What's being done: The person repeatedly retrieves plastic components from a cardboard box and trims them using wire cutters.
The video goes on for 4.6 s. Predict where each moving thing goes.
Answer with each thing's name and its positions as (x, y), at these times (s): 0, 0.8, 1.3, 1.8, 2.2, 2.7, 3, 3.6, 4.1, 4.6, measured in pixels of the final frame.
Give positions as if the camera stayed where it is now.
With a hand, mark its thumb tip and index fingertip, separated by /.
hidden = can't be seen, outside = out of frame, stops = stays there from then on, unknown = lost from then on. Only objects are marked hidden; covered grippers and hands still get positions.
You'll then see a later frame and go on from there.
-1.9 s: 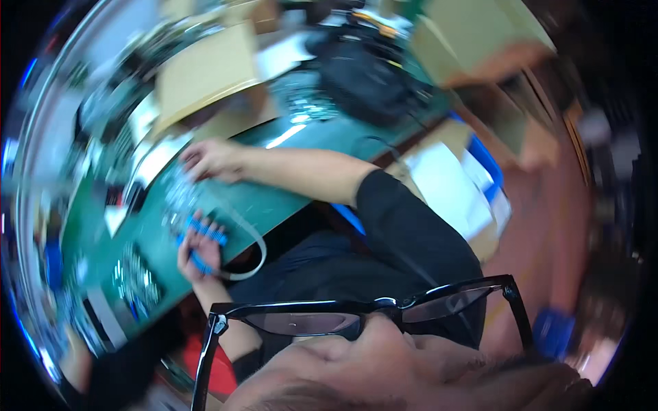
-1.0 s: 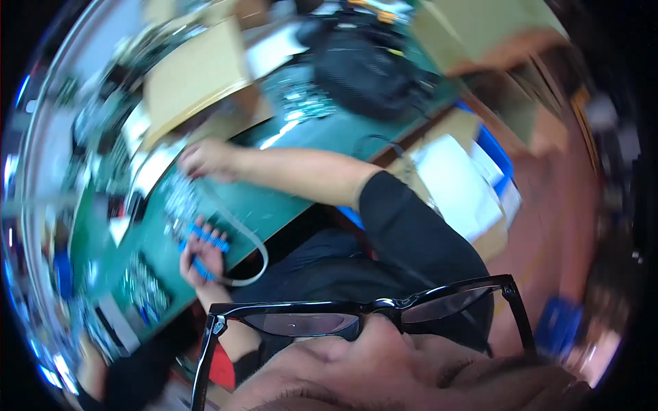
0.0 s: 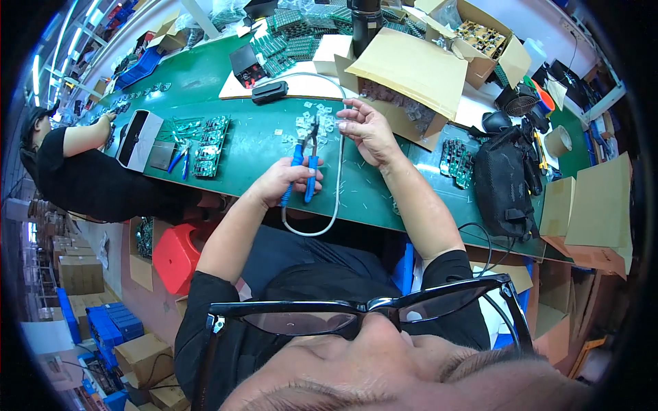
blue-handled wire cutters: (307, 155) (315, 157) (314, 156) (308, 156) (294, 149) (301, 151) (302, 151) (298, 151) (304, 154) (310, 155)
small clear plastic component: hidden hidden hidden hidden hidden hidden hidden hidden (368, 106) (329, 125)
left hand: (311, 170)/(320, 164) (323, 177)/(315, 180) (320, 175)/(313, 169) (315, 169)/(319, 167) (285, 155)/(317, 148) (295, 161)/(324, 157) (296, 161)/(325, 158) (292, 159)/(321, 154) (306, 160)/(327, 159) (318, 175)/(325, 165)
right hand: (342, 126)/(343, 103) (340, 122)/(341, 106) (338, 125)/(339, 108) (340, 124)/(343, 111) (344, 122)/(349, 109) (379, 111)/(375, 93) (377, 109)/(377, 102) (387, 108)/(386, 104) (363, 109)/(366, 101) (341, 123)/(333, 117)

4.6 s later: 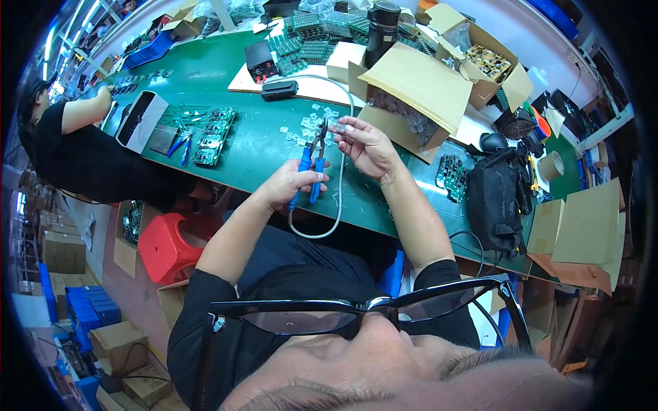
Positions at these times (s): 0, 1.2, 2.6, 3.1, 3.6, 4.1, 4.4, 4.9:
blue-handled wire cutters: (314, 155) (315, 159) (309, 159) (295, 147) (297, 147) (303, 146) (296, 148) (296, 147)
left hand: (320, 175)/(327, 166) (319, 182)/(316, 181) (315, 174)/(313, 174) (287, 153)/(316, 151) (294, 151)/(319, 153) (298, 150)/(324, 153) (290, 151)/(316, 153) (289, 153)/(317, 154)
right hand: (348, 127)/(341, 120) (344, 138)/(340, 126) (342, 138)/(342, 131) (347, 137)/(349, 129) (374, 121)/(374, 109) (386, 106)/(389, 105) (381, 107)/(384, 103) (363, 122)/(356, 111)

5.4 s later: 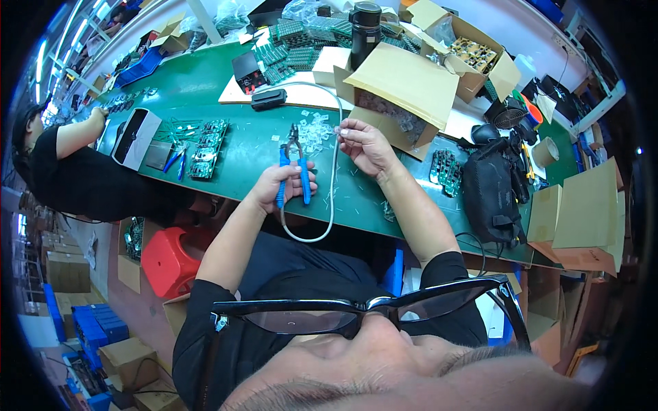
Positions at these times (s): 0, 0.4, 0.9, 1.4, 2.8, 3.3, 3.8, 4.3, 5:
blue-handled wire cutters: (294, 158) (307, 167) (304, 170) (302, 169) (295, 158) (295, 159) (311, 164) (310, 168) (305, 166)
small clear plastic component: (339, 130) (329, 140) (328, 145) (328, 145) hidden hidden hidden hidden hidden
small clear plastic component: hidden hidden hidden hidden hidden (373, 116) (334, 137) (331, 143) (333, 142)
left hand: (295, 166)/(312, 165) (310, 188)/(312, 179) (307, 191)/(294, 190) (303, 184)/(294, 185) (289, 171)/(317, 166) (288, 170)/(317, 166) (315, 189)/(316, 186) (314, 192)/(306, 188) (309, 183)/(308, 184)
right hand: (344, 132)/(343, 125) (334, 139)/(335, 134) (332, 146)/(332, 141) (331, 147)/(332, 143) (390, 124)/(394, 111) (370, 118)/(371, 117) (339, 137)/(341, 131) (333, 146)/(337, 139) (337, 141)/(341, 136)

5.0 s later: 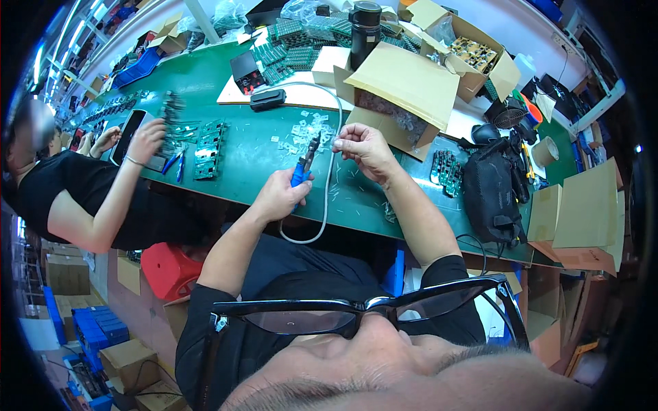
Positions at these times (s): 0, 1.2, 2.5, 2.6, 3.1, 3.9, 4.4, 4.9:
blue-handled wire cutters: (304, 167) (294, 156) (302, 159) (308, 164) (314, 170) stops
small clear plastic component: hidden hidden (349, 127) (342, 132) (339, 138) (335, 142) stops
left hand: (309, 185)/(308, 185) (289, 167)/(317, 162) (303, 174)/(318, 167) (314, 185)/(321, 174) (321, 194)/(325, 181) (319, 197)/(320, 188) (321, 193)/(324, 187) (318, 191)/(316, 189)
right hand: (337, 142)/(341, 136) (383, 124)/(378, 113) (353, 128)/(353, 122) (347, 136)/(346, 126) (339, 146)/(340, 125) (341, 145)/(341, 123) (339, 144)/(340, 127) (338, 146)/(339, 130)

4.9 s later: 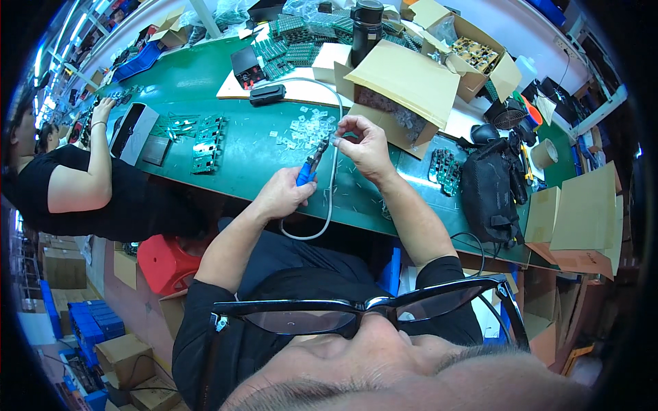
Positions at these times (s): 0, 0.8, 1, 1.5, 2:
blue-handled wire cutters: (311, 166) (314, 167) (313, 167) (313, 166) (286, 150)
left hand: (315, 186)/(314, 185) (316, 190)/(307, 190) (316, 189)/(306, 190) (318, 184)/(315, 186) (282, 157)/(309, 151)

